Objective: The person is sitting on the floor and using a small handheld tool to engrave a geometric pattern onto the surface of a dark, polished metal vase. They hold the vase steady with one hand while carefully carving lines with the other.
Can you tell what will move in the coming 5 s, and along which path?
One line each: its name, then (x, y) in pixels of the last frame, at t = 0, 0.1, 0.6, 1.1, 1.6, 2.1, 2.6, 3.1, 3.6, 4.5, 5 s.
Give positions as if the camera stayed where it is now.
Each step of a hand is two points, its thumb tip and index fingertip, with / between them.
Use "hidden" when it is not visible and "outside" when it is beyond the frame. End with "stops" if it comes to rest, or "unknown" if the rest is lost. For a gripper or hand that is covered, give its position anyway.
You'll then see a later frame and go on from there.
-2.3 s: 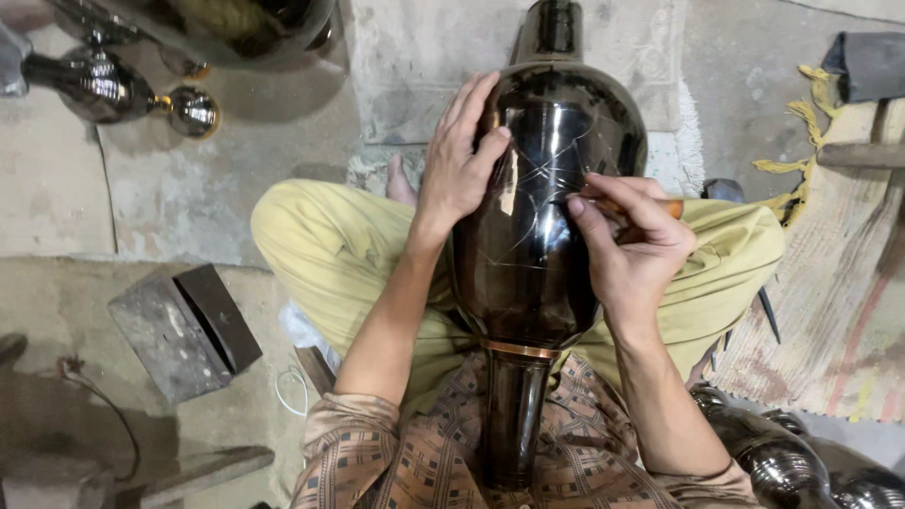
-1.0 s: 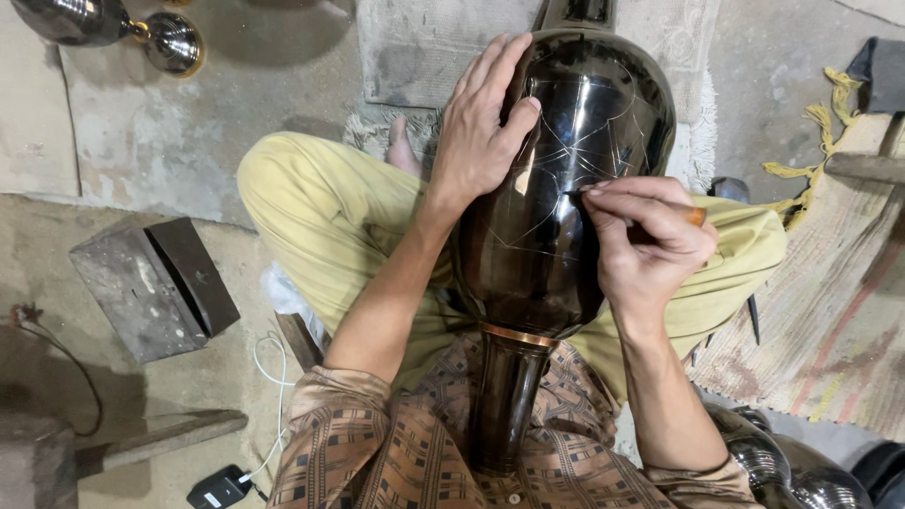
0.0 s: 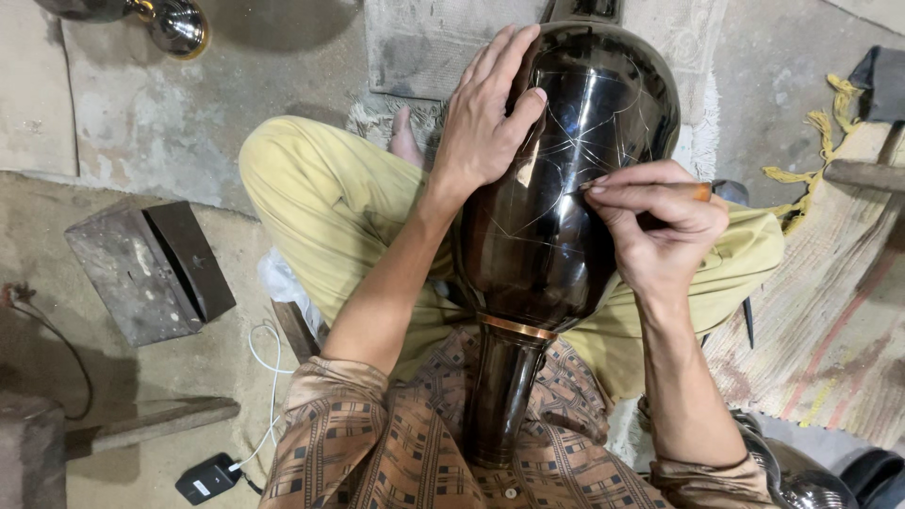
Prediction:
large dark polished metal vase: (552, 195) (552, 195) (552, 191) (552, 191) (551, 189) (550, 190) (552, 192) (551, 194) (551, 195) (572, 197) (579, 189)
orange-handled engraving tool: (646, 189) (646, 191) (645, 186) (644, 185) (643, 187) (643, 193) (644, 195) (643, 202) (650, 217) (697, 165) (714, 175)
left hand: (536, 96)/(525, 25) (536, 95)/(524, 25) (534, 93)/(523, 22) (533, 94)/(524, 24) (530, 97)/(524, 24) (529, 99)/(523, 24) (530, 98)/(525, 24) (527, 100)/(521, 23) (526, 96)/(521, 23) (549, 112)/(531, 26) (549, 111)/(532, 24)
right hand: (599, 190)/(600, 186) (595, 190)/(600, 186) (596, 187)/(600, 186) (597, 194)/(599, 193) (592, 200)/(598, 202) (594, 207)/(600, 209) (601, 214)/(603, 216) (613, 223)/(610, 231) (621, 238)/(619, 244) (654, 166)/(682, 138) (669, 176)/(700, 138)

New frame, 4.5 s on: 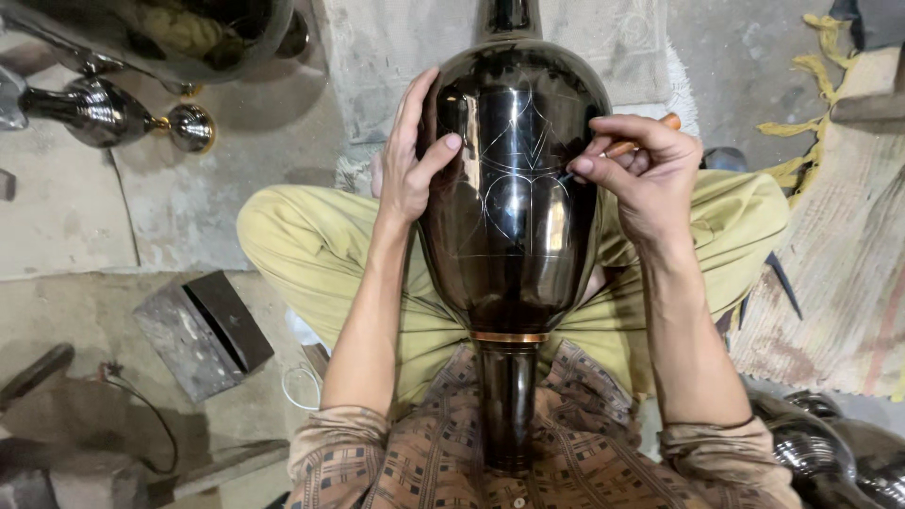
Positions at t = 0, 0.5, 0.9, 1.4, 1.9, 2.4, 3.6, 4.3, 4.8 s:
orange-handled engraving tool: (621, 147) (636, 155) (635, 154) (635, 156) (639, 168) (642, 186) (641, 201) (641, 214) (640, 223)
right hand: (581, 159)/(596, 126) (591, 167)/(610, 122) (588, 171)/(598, 155) (588, 170)/(607, 177) (588, 182)/(614, 193) (591, 190)/(621, 208) (593, 197)/(616, 216) (593, 204)/(614, 225) (596, 210)/(612, 230)

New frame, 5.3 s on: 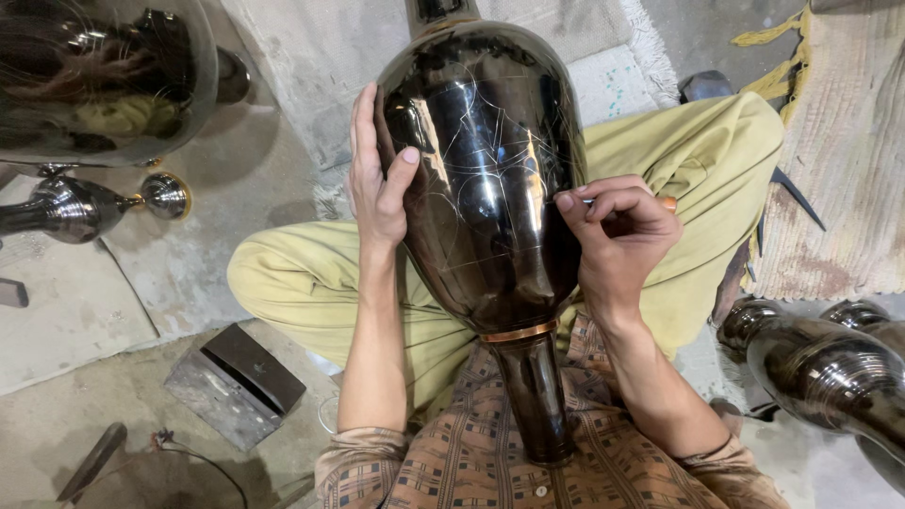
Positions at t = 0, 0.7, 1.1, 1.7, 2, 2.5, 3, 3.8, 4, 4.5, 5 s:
orange-handled engraving tool: (614, 202) (612, 212) (613, 218) (609, 229) (612, 232) (609, 244) (607, 251) (634, 225) (702, 159) (612, 93) (619, 122)
left hand: (412, 151)/(365, 84) (414, 154)/(367, 85) (413, 152)/(369, 84) (415, 151)/(369, 85) (415, 151)/(370, 86) (421, 146)/(372, 86) (425, 152)/(371, 87) (411, 152)/(372, 88) (392, 145)/(366, 86) (387, 140)/(367, 102) (380, 155)/(387, 131)
right hand: (566, 196)/(589, 217) (567, 203)/(587, 223) (565, 208)/(585, 229) (560, 220)/(580, 242) (563, 220)/(585, 241) (556, 232)/(574, 258) (554, 237)/(570, 263) (597, 223)/(615, 233) (670, 153)/(666, 143) (587, 71)/(575, 100) (578, 120)/(584, 85)

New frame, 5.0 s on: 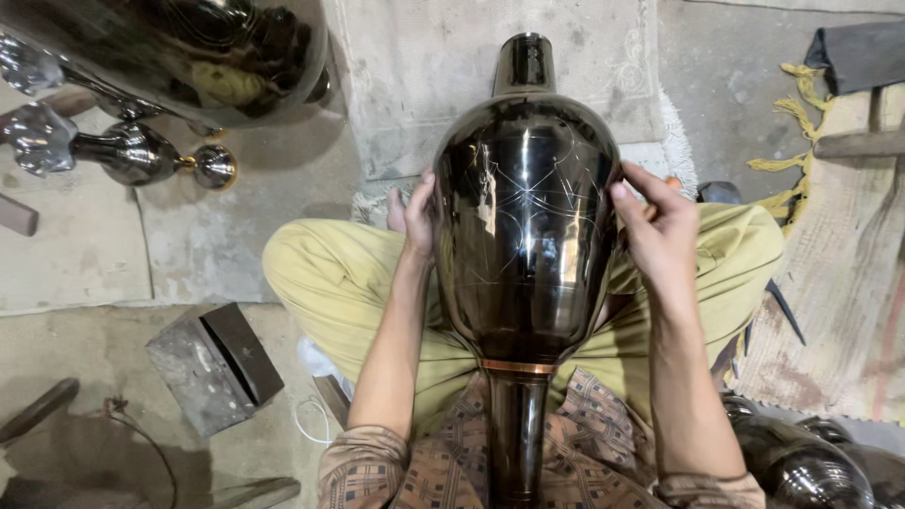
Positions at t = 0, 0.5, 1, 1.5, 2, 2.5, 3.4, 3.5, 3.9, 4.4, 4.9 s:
large dark polished metal vase: (523, 246) (522, 240) (516, 233) stops
orange-handled engraving tool: (651, 201) (610, 219) (591, 213) (585, 213) (583, 214) (580, 210) stops
left hand: (428, 176)/(434, 159) (479, 170)/(457, 119) (476, 170)/(451, 120) (475, 168)/(451, 118) (474, 169)/(451, 119) (473, 170)/(451, 120) (472, 170)/(451, 120) (471, 171)/(449, 121) (472, 172)/(451, 121) stops
right hand: (618, 190)/(628, 165) (569, 220)/(580, 200) (544, 208)/(552, 198) (542, 212)/(544, 208) (541, 214)/(541, 210) (540, 215)/(538, 213) (540, 217)/(536, 218) (537, 216)/(535, 215) (535, 221)/(536, 219) (532, 227)/(536, 225) (532, 233)/(535, 231)

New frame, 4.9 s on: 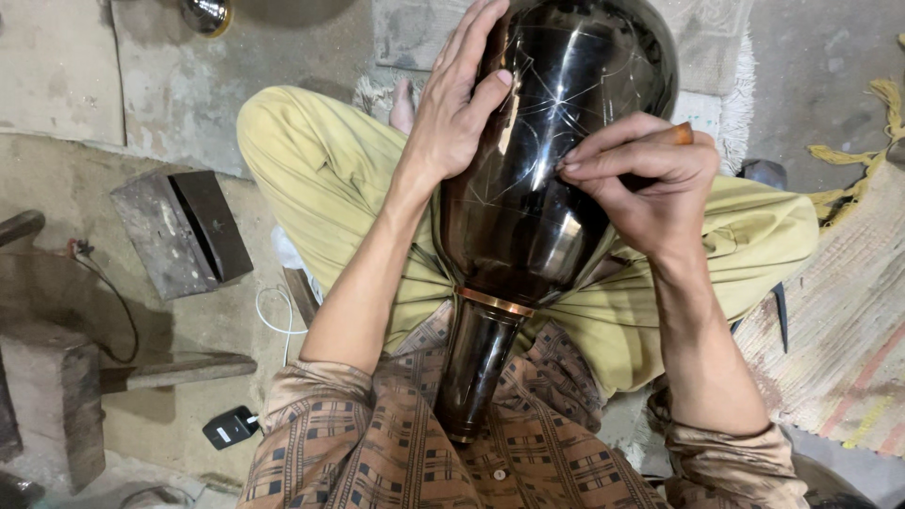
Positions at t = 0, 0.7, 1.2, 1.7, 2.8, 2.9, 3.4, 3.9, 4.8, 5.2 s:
large dark polished metal vase: (544, 163) (544, 164) (544, 165) (545, 166) (545, 166) (545, 167) (544, 167) (553, 162) (548, 168) (569, 163)
orange-handled engraving tool: (628, 151) (630, 158) (632, 162) (633, 165) (643, 178) (641, 180) (643, 188) (709, 167) (716, 158) (720, 136)
left hand: (503, 81)/outside (503, 83)/(499, 1) (501, 85)/(501, 0) (502, 82)/outside (503, 80)/outside (501, 82)/outside (501, 85)/outside (505, 65)/outside (481, 90)/(445, 12) (530, 61)/outside
right hand: (567, 169)/(574, 167) (569, 174)/(577, 176) (575, 181)/(581, 183) (574, 182)/(583, 182) (594, 200)/(599, 206) (593, 197)/(598, 203) (600, 210)/(607, 217) (709, 147)/(704, 133) (664, 158)/(697, 101) (661, 144)/(693, 104)

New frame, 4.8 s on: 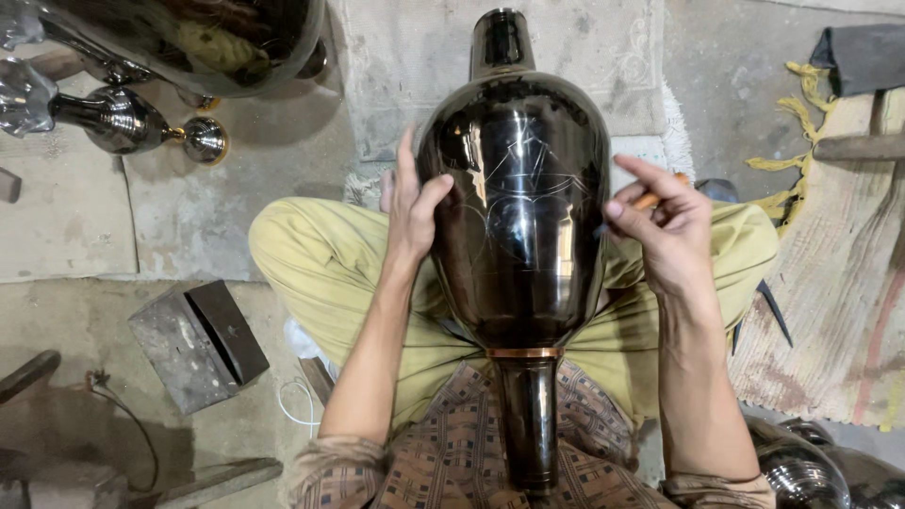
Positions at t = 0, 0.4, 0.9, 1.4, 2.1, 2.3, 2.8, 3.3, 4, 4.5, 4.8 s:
large dark polished metal vase: (515, 230) (530, 224) (534, 221) (534, 219) (535, 219) (534, 221) stops
orange-handled engraving tool: (646, 201) (642, 184) (643, 180) (644, 185) (648, 199) (648, 201) (648, 213) (647, 223) (646, 236) (645, 246) (644, 246)
left hand: (444, 180)/(406, 126) (478, 153)/(458, 90) stops
right hand: (605, 208)/(618, 160) (598, 197)/(613, 163) (597, 196)/(608, 189) (598, 198)/(614, 205) (599, 204)/(617, 213) (601, 205)/(616, 215) (600, 211)/(615, 221) (599, 215)/(614, 225) (602, 223)/(616, 237) (600, 231)/(614, 246) (600, 231)/(614, 245)

